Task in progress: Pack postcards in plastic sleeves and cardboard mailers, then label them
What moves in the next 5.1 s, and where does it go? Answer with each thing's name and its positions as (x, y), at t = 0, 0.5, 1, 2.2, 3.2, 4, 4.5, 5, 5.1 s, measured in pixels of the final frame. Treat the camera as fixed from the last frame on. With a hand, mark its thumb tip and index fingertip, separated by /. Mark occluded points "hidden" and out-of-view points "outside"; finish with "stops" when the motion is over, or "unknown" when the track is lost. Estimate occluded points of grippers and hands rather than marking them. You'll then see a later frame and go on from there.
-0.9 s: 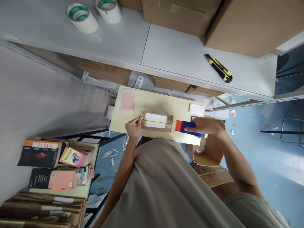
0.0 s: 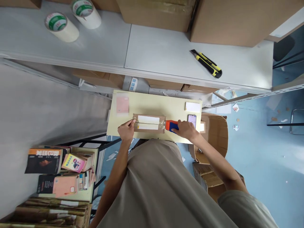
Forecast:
orange and blue tape dispenser: (173, 126) (176, 122) (171, 87) (171, 56) stops
small cardboard mailer box: (149, 124) (149, 120) (139, 133) (144, 125) (150, 115) (150, 114) (149, 115) (151, 116) (151, 116)
left hand: (134, 120)/(134, 119) (133, 117)/(134, 117) (156, 102)/(158, 90) (134, 126)/(136, 121) (136, 121)/(137, 119) (137, 116)/(137, 114) (134, 113)/(134, 112) (132, 114)/(133, 112) (122, 114)/(123, 113)
right hand: (172, 129)/(179, 126) (174, 124)/(181, 123) (172, 97)/(178, 90) (157, 125)/(161, 125) (164, 126)/(164, 127) (164, 120)/(164, 122) (161, 116)/(165, 117) (165, 114)/(169, 117) (152, 112)/(156, 112)

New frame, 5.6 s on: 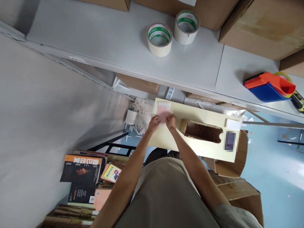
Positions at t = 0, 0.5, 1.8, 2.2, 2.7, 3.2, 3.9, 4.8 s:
small cardboard mailer box: (202, 132) (202, 132) (203, 128) (199, 128) (198, 128) (197, 128) (196, 129) (195, 129)
pink postcard in plastic sleeve: (164, 113) (161, 114) (207, 131) (203, 130) (205, 132) hidden hidden hidden
left hand: (160, 121)/(160, 116) (154, 114)/(156, 112) (198, 128)/(205, 127) (195, 130)/(200, 126) (195, 136)/(202, 124) (190, 134)/(193, 125) (188, 128)/(188, 125) (187, 128)/(186, 126)
right hand: (166, 116)/(167, 115) (167, 120)/(166, 117) (221, 136)/(216, 131) (220, 137)/(216, 133) (217, 138)/(213, 133) (217, 137)/(216, 129) (217, 134)/(215, 133) (220, 136)/(216, 136)

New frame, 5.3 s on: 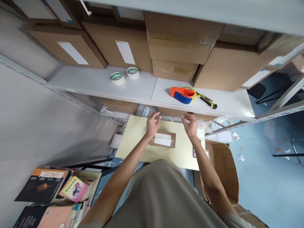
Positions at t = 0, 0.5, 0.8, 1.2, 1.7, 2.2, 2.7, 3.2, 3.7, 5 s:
orange and blue tape dispenser: (183, 95) (181, 92) (173, 105) (157, 126) (146, 140) (145, 143) (149, 140) (148, 138) (152, 138) (171, 139)
small cardboard mailer box: (163, 139) (163, 139) (163, 139) (163, 139) (163, 139) (162, 138) (168, 138) (171, 139) (170, 138) (165, 139)
left hand: (160, 116)/(160, 113) (170, 105)/(172, 99) (168, 120)/(167, 116) (152, 137)/(153, 136) (127, 130)/(135, 132) (135, 134)/(139, 137) (138, 135)/(141, 137) (149, 136)/(151, 138) (150, 137)/(150, 135) (154, 135)/(154, 136)
right hand: (182, 116)/(183, 115) (180, 98)/(184, 92) (171, 111)/(177, 109) (153, 132)/(159, 130) (140, 148)/(149, 142) (139, 145)/(150, 145) (141, 143)/(153, 143) (141, 139)/(153, 140) (147, 138)/(155, 140) (165, 139)/(174, 138)

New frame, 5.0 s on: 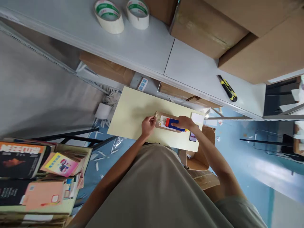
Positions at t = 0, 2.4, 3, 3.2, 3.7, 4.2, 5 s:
orange and blue tape dispenser: (175, 125) (186, 131) (211, 82) (206, 71) (199, 73) stops
small cardboard mailer box: (164, 122) (165, 124) (175, 131) (175, 131) (168, 125) (166, 124) (169, 120)
left hand: (156, 117)/(155, 118) (154, 119)/(151, 117) (206, 99)/(220, 89) (200, 94)/(210, 81) (155, 118)/(152, 111) (159, 122)/(154, 124) (152, 128)/(155, 125)
right hand: (170, 124)/(178, 124) (184, 131)/(186, 131) (210, 94)/(215, 88) (206, 84)/(209, 74) (188, 116)/(194, 108) (176, 126)/(177, 125) (175, 133)/(177, 129)

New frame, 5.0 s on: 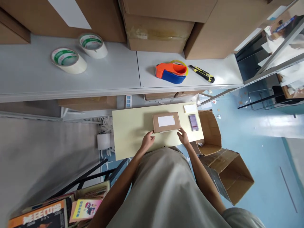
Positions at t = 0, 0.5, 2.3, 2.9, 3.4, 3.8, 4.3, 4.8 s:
left hand: (154, 136)/(155, 132) (156, 130)/(158, 129) (185, 112)/(185, 111) (187, 109)/(186, 110) (186, 109)/(186, 110) (186, 110)/(185, 111) (181, 101)/(181, 106) (181, 102)/(181, 106)
right hand: (176, 131)/(177, 126) (186, 128)/(187, 126) (195, 111)/(192, 109) (195, 110)/(193, 109) (193, 109)/(193, 109) (196, 107)/(194, 109) (190, 104)/(188, 108) (183, 104)/(186, 109)

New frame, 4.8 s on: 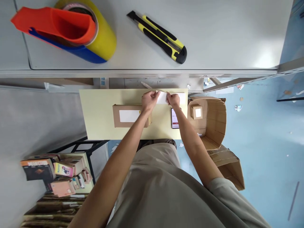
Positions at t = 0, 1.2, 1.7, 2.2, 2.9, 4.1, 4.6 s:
white shipping label: (162, 98) (161, 98) (161, 101) (148, 107) (104, 130) (33, 140) (42, 143)
left hand: (158, 91)/(158, 95) (156, 96)/(156, 99) (156, 101)/(157, 105) (139, 109)/(140, 114) (89, 146)/(99, 128) (21, 155)/(37, 153) (49, 146)/(55, 145)
right hand: (167, 92)/(168, 100) (168, 97)/(167, 101) (168, 96)/(167, 101) (166, 97)/(167, 101) (103, 137)/(117, 136) (36, 142)/(57, 148) (33, 151)/(37, 155)

